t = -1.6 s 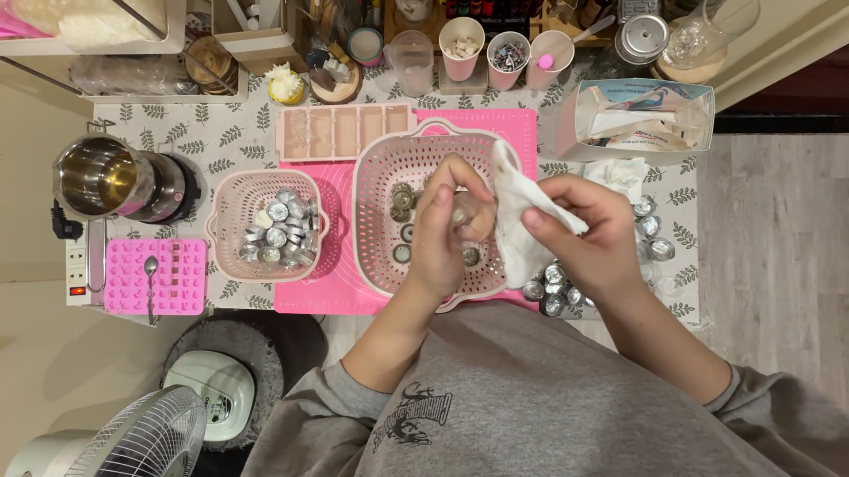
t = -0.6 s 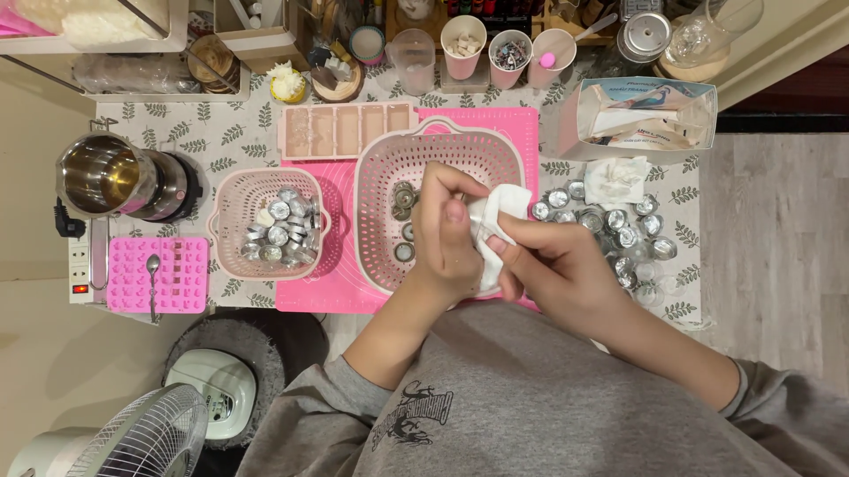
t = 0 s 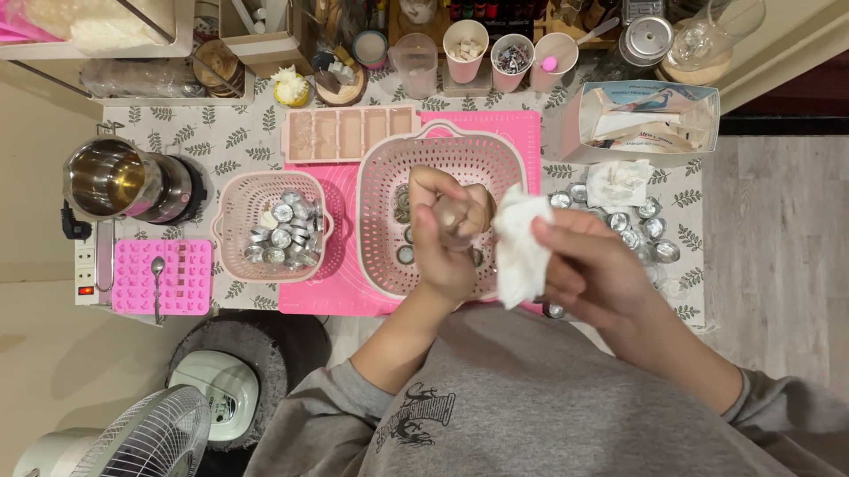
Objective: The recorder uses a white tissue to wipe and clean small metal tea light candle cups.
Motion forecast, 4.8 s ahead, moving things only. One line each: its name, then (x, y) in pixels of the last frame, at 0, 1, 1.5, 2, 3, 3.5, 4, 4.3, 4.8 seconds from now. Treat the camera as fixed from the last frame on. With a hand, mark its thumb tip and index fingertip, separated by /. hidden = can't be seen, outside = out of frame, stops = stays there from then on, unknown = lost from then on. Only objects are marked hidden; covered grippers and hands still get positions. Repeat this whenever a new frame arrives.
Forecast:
white tissue: (521, 244) (569, 161) (523, 164) (522, 208) (557, 211) (555, 227) (541, 194) (515, 207) (509, 226)
clear plastic tea light cup: (455, 220) (464, 208) (505, 224) (491, 226) (539, 234) (527, 230) (514, 225) (528, 224) (551, 224)
left hand: (423, 209)/(456, 196) (419, 177)/(476, 174) (545, 240)/(460, 170) (519, 244)/(475, 163) (501, 241)/(512, 221) (491, 237)/(506, 240) (467, 218)/(485, 219) (486, 227)/(496, 229) (510, 252)/(505, 214)
right hand: (535, 223)/(516, 246) (617, 149)/(603, 138) (569, 172)/(559, 155) (525, 228)/(507, 192) (564, 223)/(547, 185) (560, 233)/(552, 194) (609, 189)/(622, 154) (506, 250)/(534, 185) (533, 261)/(558, 182)

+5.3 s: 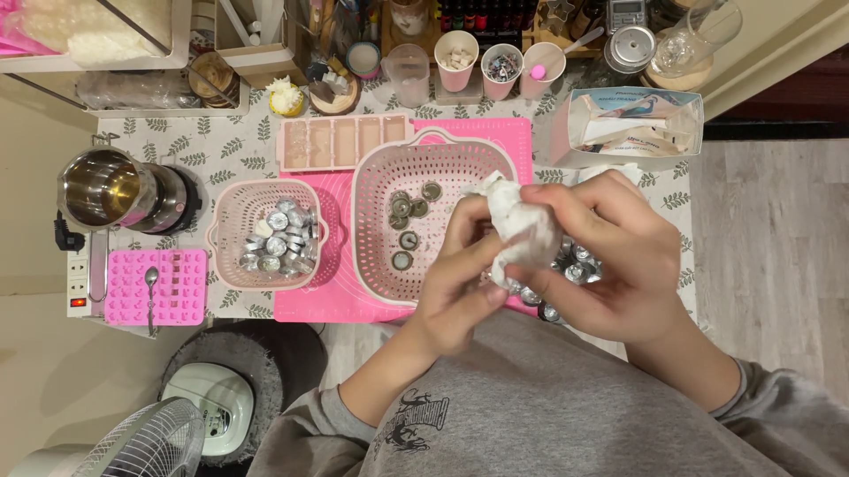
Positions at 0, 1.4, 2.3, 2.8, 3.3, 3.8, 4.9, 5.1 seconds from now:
white tissue: (509, 223) (492, 235) (493, 281) (487, 287) (473, 265) (477, 210) (471, 240) (478, 239)
clear plastic tea light cup: (533, 235) (534, 228) (525, 250) (527, 251) (541, 239) (530, 253) (510, 219) hidden
left hand: (507, 288)/(531, 238) (522, 291)/(524, 228) (494, 272)/(517, 260) (475, 254)/(511, 255) (473, 300)/(474, 266) (469, 249)/(467, 219) (487, 258)/(484, 202) (486, 262)/(493, 215)
right hand: (522, 269)/(538, 193) (512, 265)/(529, 191) (509, 286)/(512, 211) (521, 299)/(520, 210) (534, 273)/(543, 195) (516, 294)/(537, 211) (526, 277)/(522, 195) (532, 267)/(517, 253)

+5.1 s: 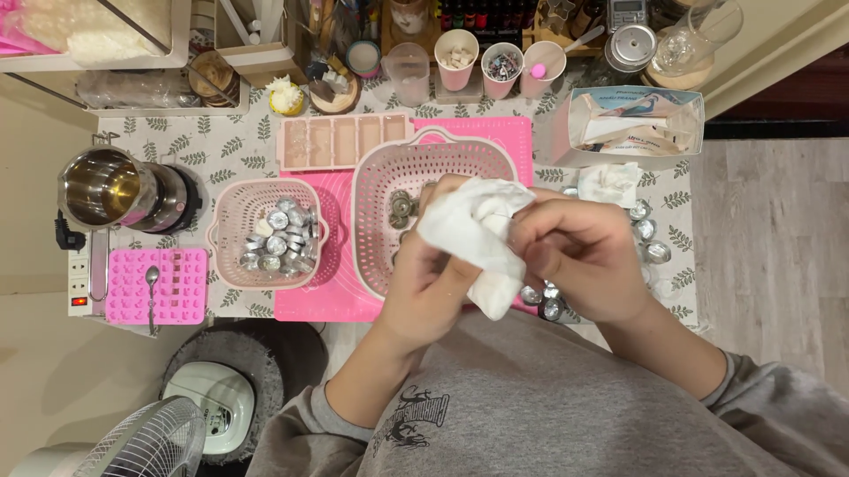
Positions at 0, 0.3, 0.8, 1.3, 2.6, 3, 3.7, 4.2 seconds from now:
white tissue: (478, 236) (491, 246) (490, 231) (479, 213) (433, 184) (467, 199) (460, 211) (446, 205)
clear plastic tea light cup: hidden hidden hidden hidden (522, 195) (516, 214) (496, 217) (493, 231)
left hand: (486, 259)/(493, 211) (499, 262)/(487, 222) (502, 254)/(493, 218) (505, 237)/(490, 205) (429, 189)/(452, 193) (480, 225)/(482, 185) (470, 235)/(470, 205) (459, 231)/(457, 212)
right hand: (532, 263)/(517, 250) (533, 247)/(515, 253) (529, 223)/(514, 228) (510, 204)/(497, 212) (550, 205)/(535, 205) (501, 250)/(514, 223) (497, 247)/(502, 189) (496, 272)/(492, 232)

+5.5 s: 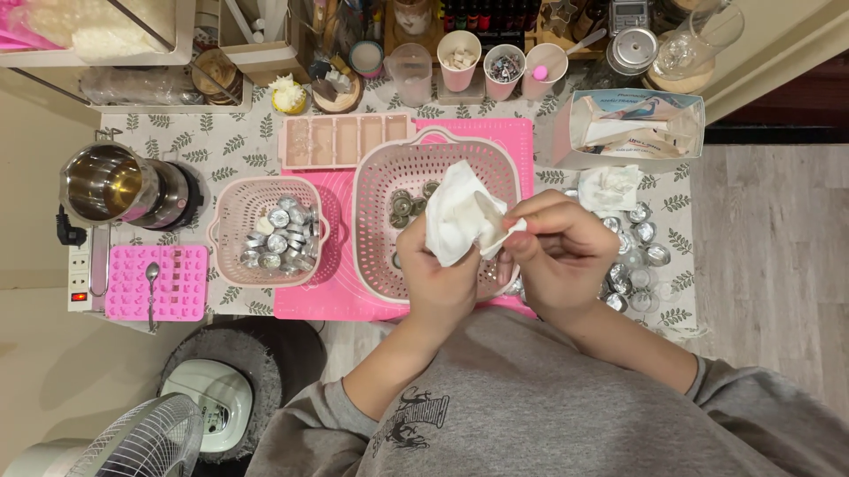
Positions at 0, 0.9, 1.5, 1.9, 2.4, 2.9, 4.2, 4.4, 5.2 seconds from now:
white tissue: (463, 215) (462, 208) (492, 196) (475, 196) (465, 196) (460, 188) (452, 189) (445, 192) (465, 197)
clear plastic tea light cup: (501, 252) (503, 227) hidden hidden hidden hidden (514, 198) (522, 206) (603, 241)
left hand: (484, 231)/(479, 215) (477, 219)/(468, 208) (469, 214)/(468, 214) (471, 212)/(465, 207) (468, 211)/(459, 206) (474, 204)/(462, 198) (458, 203)/(460, 194) (443, 196)/(452, 194) (467, 206)/(473, 194)
right hand: (515, 240)/(518, 226) (489, 249)/(524, 207) (517, 225)/(518, 215) (498, 205)/(511, 205) (487, 205)/(500, 204) (484, 196)/(498, 198) (531, 199)/(533, 207) (536, 205)/(544, 217) (614, 239)/(613, 255)

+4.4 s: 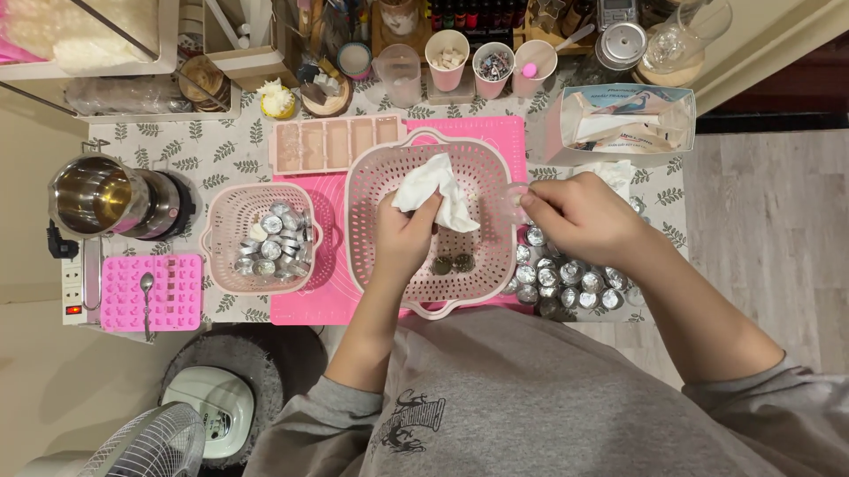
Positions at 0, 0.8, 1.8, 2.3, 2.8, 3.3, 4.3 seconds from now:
white tissue: (436, 191) (457, 195) (496, 206) (523, 221) (478, 261) (398, 230) (367, 244)
clear plastic tea light cup: (513, 203) (598, 234) hidden hidden hidden hidden hidden
left hand: (435, 195)/(444, 193) (459, 205)/(465, 192) (497, 233)/(500, 210) (496, 241)/(500, 195) (440, 253)/(458, 232) (363, 235)/(366, 223) (366, 259)/(374, 244)
right hand: (528, 201)/(536, 213) (609, 232)/(609, 248) (629, 234)/(647, 254) (563, 216)/(558, 203) (462, 241)/(466, 215) (417, 227)/(415, 225) (367, 213)/(340, 218)

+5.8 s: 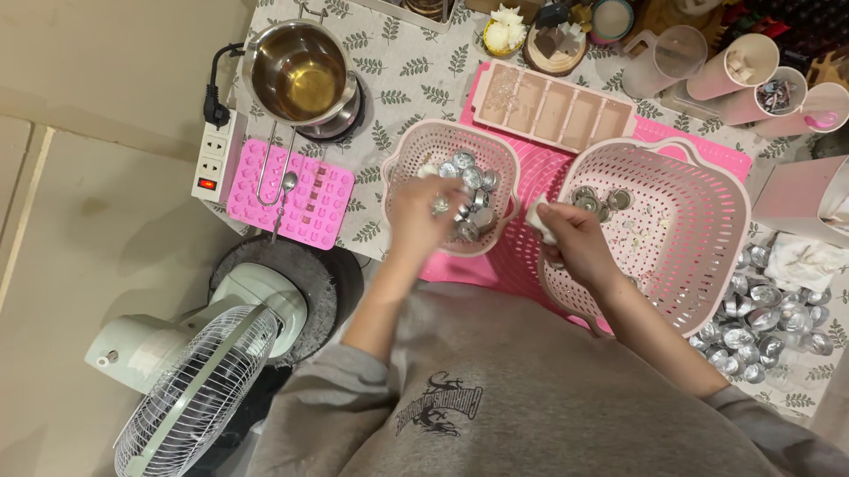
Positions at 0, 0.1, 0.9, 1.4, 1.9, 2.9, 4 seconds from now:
white tissue: (539, 219) (540, 213) (560, 211) (560, 211) (560, 208) (533, 190) (531, 206)
small metal tea light cup: hidden hidden hidden hidden (484, 175) (514, 203) hidden
left hand: (461, 197)/(461, 184) (424, 174)/(422, 163) (470, 184)/(466, 157) (472, 215)/(479, 190) (476, 196)/(480, 164) (529, 220)/(539, 185) (521, 209)/(532, 184)
right hand: (544, 210)/(538, 232) (544, 203)/(537, 223) (568, 196)/(555, 215) (568, 196)/(554, 212) (568, 193)/(555, 211) (532, 219)/(531, 201) (529, 218)/(534, 225)

